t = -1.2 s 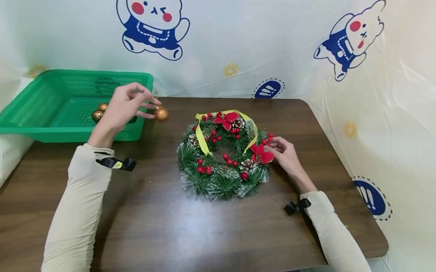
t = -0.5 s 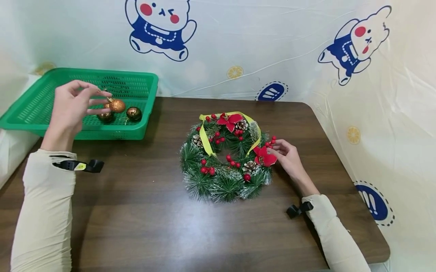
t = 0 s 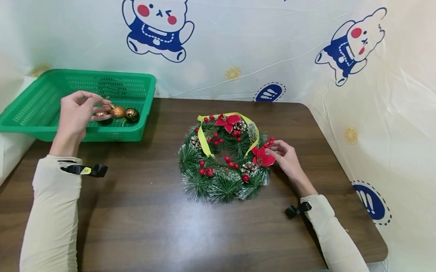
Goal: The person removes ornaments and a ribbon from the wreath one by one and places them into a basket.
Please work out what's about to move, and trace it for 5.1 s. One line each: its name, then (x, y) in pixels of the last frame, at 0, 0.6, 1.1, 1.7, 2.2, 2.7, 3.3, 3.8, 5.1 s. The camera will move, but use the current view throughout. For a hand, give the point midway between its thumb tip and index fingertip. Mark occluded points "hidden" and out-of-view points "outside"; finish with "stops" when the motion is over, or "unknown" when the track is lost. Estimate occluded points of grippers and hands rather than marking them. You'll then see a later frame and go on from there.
small orange glitter bauble: (119, 113) (135, 120) stops
yellow ribbon: (229, 114) (229, 114) (229, 114) (229, 114) (229, 114) (229, 114) (226, 115) (223, 112) (215, 120)
left hand: (95, 96) (101, 101) (100, 98) (109, 97) (157, 107) (195, 126) (196, 134) (188, 128) (156, 106)
right hand: (261, 148) (262, 147) (262, 148) (261, 148) (271, 134) (247, 123) (245, 128) (251, 126) (256, 111)

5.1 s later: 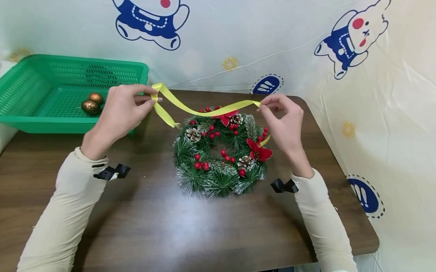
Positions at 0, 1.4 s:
yellow ribbon: (211, 113) (110, 96)
left hand: (148, 97) (43, 70)
right hand: (256, 104) (139, 54)

